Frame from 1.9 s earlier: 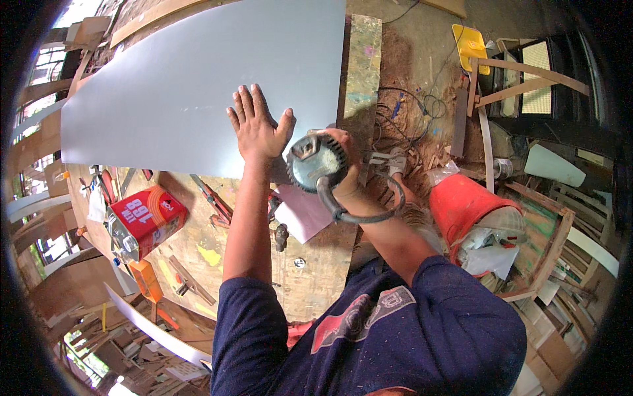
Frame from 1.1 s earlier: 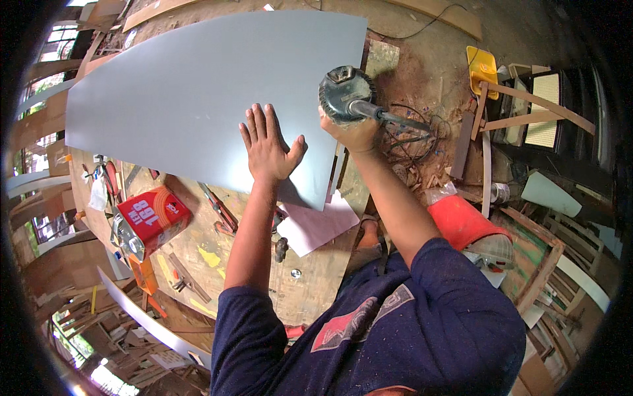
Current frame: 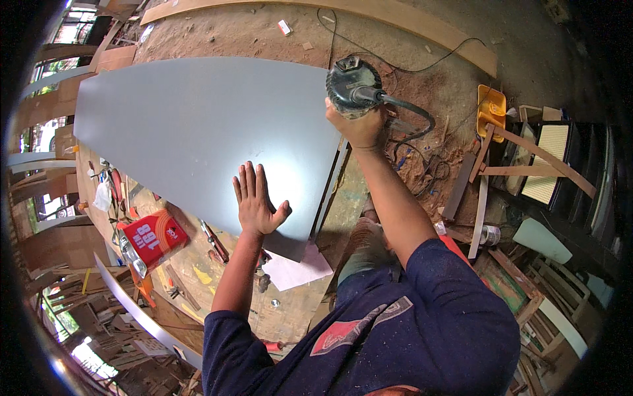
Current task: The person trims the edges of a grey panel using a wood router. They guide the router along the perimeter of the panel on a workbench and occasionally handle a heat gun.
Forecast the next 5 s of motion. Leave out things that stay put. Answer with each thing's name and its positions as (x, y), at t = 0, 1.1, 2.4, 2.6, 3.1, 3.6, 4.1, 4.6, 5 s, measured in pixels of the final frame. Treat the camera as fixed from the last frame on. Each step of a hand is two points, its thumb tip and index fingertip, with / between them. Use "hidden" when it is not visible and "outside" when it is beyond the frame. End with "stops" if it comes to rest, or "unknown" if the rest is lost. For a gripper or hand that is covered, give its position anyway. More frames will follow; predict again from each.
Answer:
corded wood router: (354, 89) (415, 39) (444, 7) (419, 25) (381, 81) (379, 94) (369, 97) (296, 85) (246, 81)
large grey panel: hidden (215, 124) (236, 63) (236, 63) (205, 85) (211, 55) (209, 51) (211, 50) (204, 52)
thin grey offcut strip: (330, 190) (330, 190) (390, 147) (394, 192) hidden hidden hidden hidden hidden
right hand: (325, 109)/(349, 90) (380, 45)/(397, 34) (417, 22)/outside (405, 47)/(391, 28) (368, 84)/(349, 77) (363, 94)/(344, 77) (354, 93)/(335, 76) (302, 85)/(287, 65) (267, 87)/(248, 63)

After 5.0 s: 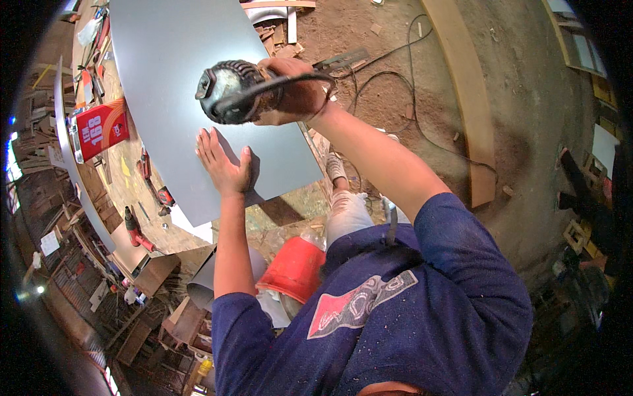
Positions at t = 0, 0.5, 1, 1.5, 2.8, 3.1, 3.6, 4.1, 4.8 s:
corded wood router: (239, 92) (209, 34) (214, 20) (224, 4) outside outside outside outside hidden
large grey panel: (188, 84) (195, 71) (153, 37) (153, 29) outside outside hidden hidden outside
left hand: (248, 146)/(212, 128) (248, 148)/(212, 130) (251, 148)/(213, 129) (256, 155)/(216, 135) (197, 24)/(167, 29) outside/(156, 8) stops
right hand: (253, 115)/(259, 71) (220, 66)/(222, 28) (217, 43)/(218, 12) (218, 31)/outside outside outside outside outside unknown

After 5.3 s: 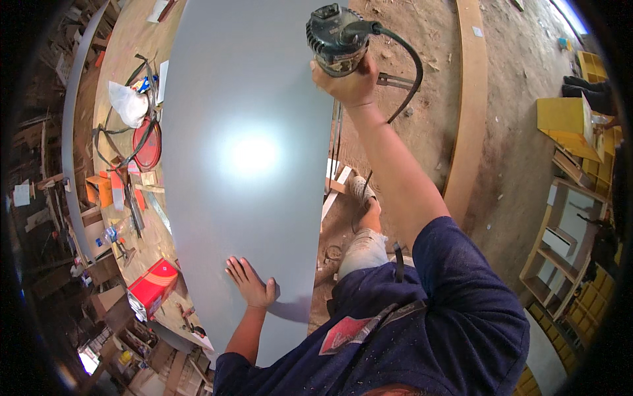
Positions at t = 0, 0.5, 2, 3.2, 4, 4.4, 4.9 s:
corded wood router: (337, 40) outside outside outside outside outside outside
large grey panel: (247, 153) (244, 140) (247, 79) (247, 75) (254, 23) (256, 22) (253, 33)
left hand: (272, 277)/(240, 258) (271, 270)/(239, 251) (291, 33)/(260, 17) (291, 40)/(257, 27) outside outside outside
right hand: (314, 62)/(329, 45) (319, 10)/outside outside outside outside outside outside

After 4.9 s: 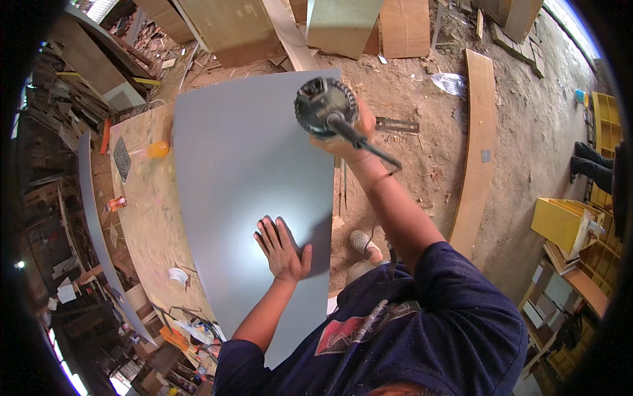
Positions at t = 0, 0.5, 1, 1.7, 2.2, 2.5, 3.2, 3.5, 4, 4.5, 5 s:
corded wood router: (326, 108) (327, 39) (392, 23) (480, 24) outside outside (432, 88) (428, 45) (400, 0) outside (371, 32)
large grey panel: (257, 223) (255, 223) (251, 226) (264, 251) stops
white power strip: hidden hidden hidden hidden hidden hidden (366, 288) (366, 288) (413, 326) (414, 327) (382, 271)
left hand: (308, 244)/(275, 220) (309, 246)/(276, 222) (306, 245)/(274, 223) (340, 191)/(320, 172) (387, 122)/(361, 108) (432, 139)/(425, 136) (399, 222)/(397, 225) (434, 281)/(432, 287) (496, 238)/(505, 237) (511, 185)/(516, 184) (470, 209)/(470, 217)
right hand: (311, 124)/(335, 97) (313, 59)/(334, 37) (359, 35)/(374, 18) (439, 5)/outside outside outside (454, 87)/(450, 81) (455, 45)/(435, 30) (408, 12)/outside outside (371, 38)/(355, 46)

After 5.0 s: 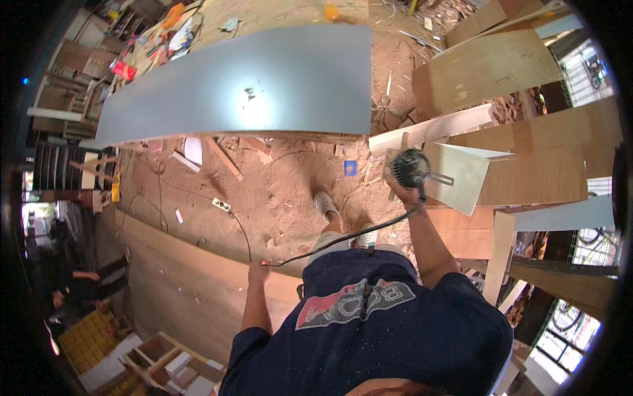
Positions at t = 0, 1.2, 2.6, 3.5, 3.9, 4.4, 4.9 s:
corded wood router: (409, 169) (364, 145) (366, 63) (363, 20) (363, 15) (422, 53) (479, 142)
large grey panel: (242, 89) (258, 108) (265, 93) (276, 80) (282, 73) (291, 66) (299, 71)
thin grey offcut strip: hidden hidden (369, 118) (369, 118) (369, 118) (369, 118) (425, 145)
left hand: (272, 261)/(265, 263) (341, 92)/(327, 72) (342, 92)/(327, 74) (338, 94)/(325, 75) (337, 95)/(326, 76) (337, 94)/(326, 75) (384, 144)/(391, 133)
right hand: (403, 167)/(398, 157) (359, 136)/(364, 123) (352, 73)/(369, 61) (356, 21)/(368, 17) (353, 14)/(371, 8) (410, 55)/(424, 45) (455, 119)/(475, 117)

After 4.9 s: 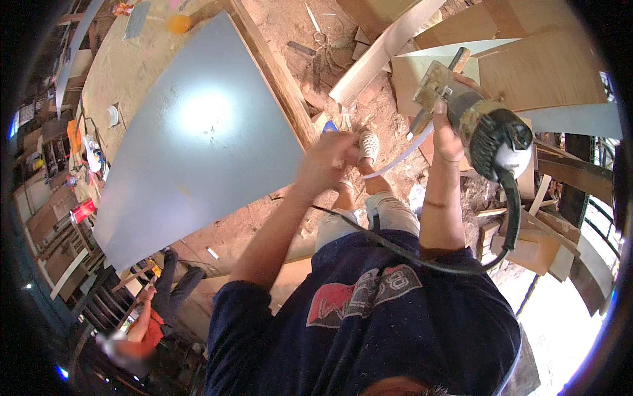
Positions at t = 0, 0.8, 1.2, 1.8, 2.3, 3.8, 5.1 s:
corded wood router: (480, 127) (445, 216) (355, 217) (323, 193) (295, 84) (345, 186) (197, 240)
large grey panel: (193, 153) (185, 176) (187, 171) (188, 158) (189, 160) (173, 149) (173, 149)
thin grey offcut strip: (401, 157) (324, 186) (324, 186) hidden hidden hidden hidden
left hand: (345, 154)/(346, 134) (314, 166)/(318, 155) (249, 118)/(232, 111) (235, 113)/(210, 104) (236, 116)/(210, 105) (266, 148)/(267, 148) (285, 279)/(289, 279)
right hand: (432, 97)/(461, 77) (409, 189)/(448, 164) (337, 207)/(341, 182) (305, 179)/(305, 161) (290, 80)/(278, 76) (336, 199)/(341, 161) (209, 244)/(186, 234)

